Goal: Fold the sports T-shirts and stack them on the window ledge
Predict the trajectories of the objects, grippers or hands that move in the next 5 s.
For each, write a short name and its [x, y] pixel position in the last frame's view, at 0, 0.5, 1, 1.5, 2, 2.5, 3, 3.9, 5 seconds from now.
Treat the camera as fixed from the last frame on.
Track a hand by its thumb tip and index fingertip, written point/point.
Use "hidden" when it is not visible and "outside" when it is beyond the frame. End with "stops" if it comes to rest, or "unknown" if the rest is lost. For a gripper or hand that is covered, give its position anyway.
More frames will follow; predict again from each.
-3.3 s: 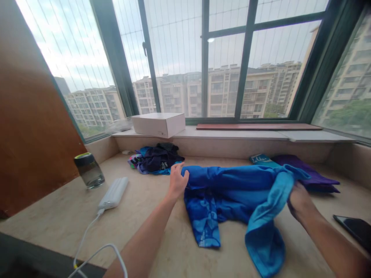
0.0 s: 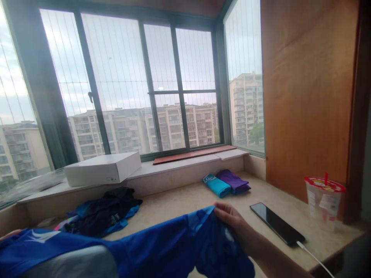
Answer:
blue Yantai marathon T-shirt: [130, 251] [163, 253] [164, 263] [161, 266] [155, 262] [168, 247] [180, 258] [196, 262] outside
right hand: [213, 208]/[211, 214] [204, 183]/[204, 181] [197, 230]/[195, 228] [174, 247]/[171, 216] [172, 265]/[164, 249] unknown

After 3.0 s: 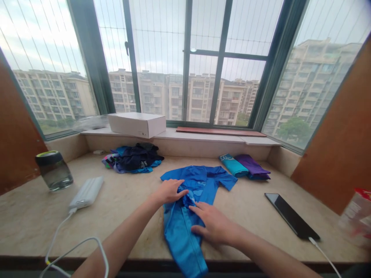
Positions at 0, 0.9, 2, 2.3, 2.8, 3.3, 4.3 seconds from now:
blue Yantai marathon T-shirt: [191, 205] [203, 212] [193, 231] [195, 222] [192, 213] stops
left hand: [188, 192]/[186, 183] [165, 174]/[166, 172] [181, 221]/[182, 223] [182, 184]/[179, 176] [174, 164]/[171, 163] [171, 180]/[167, 175] [157, 168]/[157, 169]
right hand: [192, 228]/[188, 207] [222, 228]/[219, 227] [199, 196]/[199, 187] [205, 186]/[208, 179] [203, 175]/[206, 169] [228, 179]/[231, 181] [215, 180]/[216, 175]

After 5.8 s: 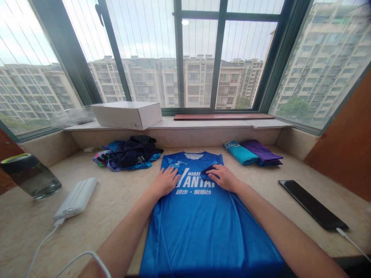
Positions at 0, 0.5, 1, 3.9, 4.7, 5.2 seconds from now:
blue Yantai marathon T-shirt: [198, 212] [196, 211] [196, 211] [209, 247] [202, 187] [203, 188]
right hand: [209, 176]/[205, 174] [201, 169]/[197, 164] [195, 165]/[197, 159] [295, 228]/[283, 231] [228, 177]/[225, 173] [246, 209]/[235, 199]

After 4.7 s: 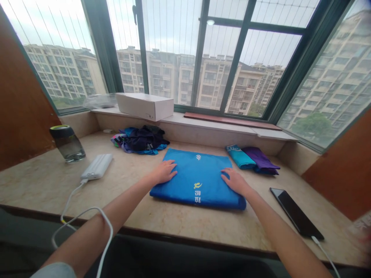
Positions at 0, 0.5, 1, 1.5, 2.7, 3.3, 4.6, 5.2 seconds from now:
blue Yantai marathon T-shirt: [198, 179] [198, 179] [202, 182] [197, 192] [197, 209] [201, 177] [202, 169] [204, 168]
left hand: [176, 171]/[178, 165] [161, 194]/[169, 188] [155, 154]/[159, 152] [164, 162]/[167, 153] [149, 246]/[171, 238] [178, 159]/[182, 154] [183, 180]/[188, 170] [185, 181]/[192, 175]
right hand: [222, 175]/[221, 171] [232, 203]/[225, 194] [249, 178]/[246, 175] [217, 161]/[217, 154] [244, 266]/[225, 252] [218, 163]/[217, 157] [205, 181]/[203, 181] [207, 196]/[200, 188]

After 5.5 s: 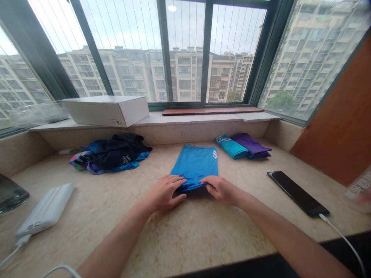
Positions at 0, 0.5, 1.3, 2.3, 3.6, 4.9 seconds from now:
blue Yantai marathon T-shirt: [195, 168] [198, 172] [192, 187] [191, 185] [193, 186] [188, 191]
left hand: [185, 196]/[188, 183] [174, 177]/[179, 171] [173, 173]/[174, 163] [188, 214]/[194, 186] [176, 180]/[179, 173] [185, 170]/[188, 173]
right hand: [207, 187]/[198, 185] [214, 175]/[210, 176] [213, 170]/[211, 161] [211, 181]/[207, 181] [202, 190]/[198, 179] [204, 173]/[187, 182]

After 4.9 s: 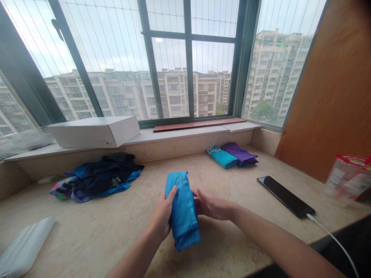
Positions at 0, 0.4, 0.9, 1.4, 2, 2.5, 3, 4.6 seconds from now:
blue Yantai marathon T-shirt: [182, 208] [203, 191] [219, 152] [216, 154] [221, 156] stops
dark navy T-shirt: [104, 175] [104, 175] [104, 175] [104, 175] [108, 172] [117, 173] [192, 180] [184, 218]
left hand: [179, 186]/[182, 189] [182, 188]/[188, 189] [176, 187]/[183, 199] [161, 184]/[170, 192] [118, 184]/[116, 170] [134, 175]/[138, 175] [182, 201]/[186, 190] [143, 186]/[145, 186]
right hand: [197, 187]/[181, 198] [201, 184]/[198, 184] [220, 148]/[221, 146] [210, 161]/[209, 157] [194, 193]/[190, 187] [195, 193]/[189, 185] [205, 175]/[197, 171] [219, 169]/[219, 172]

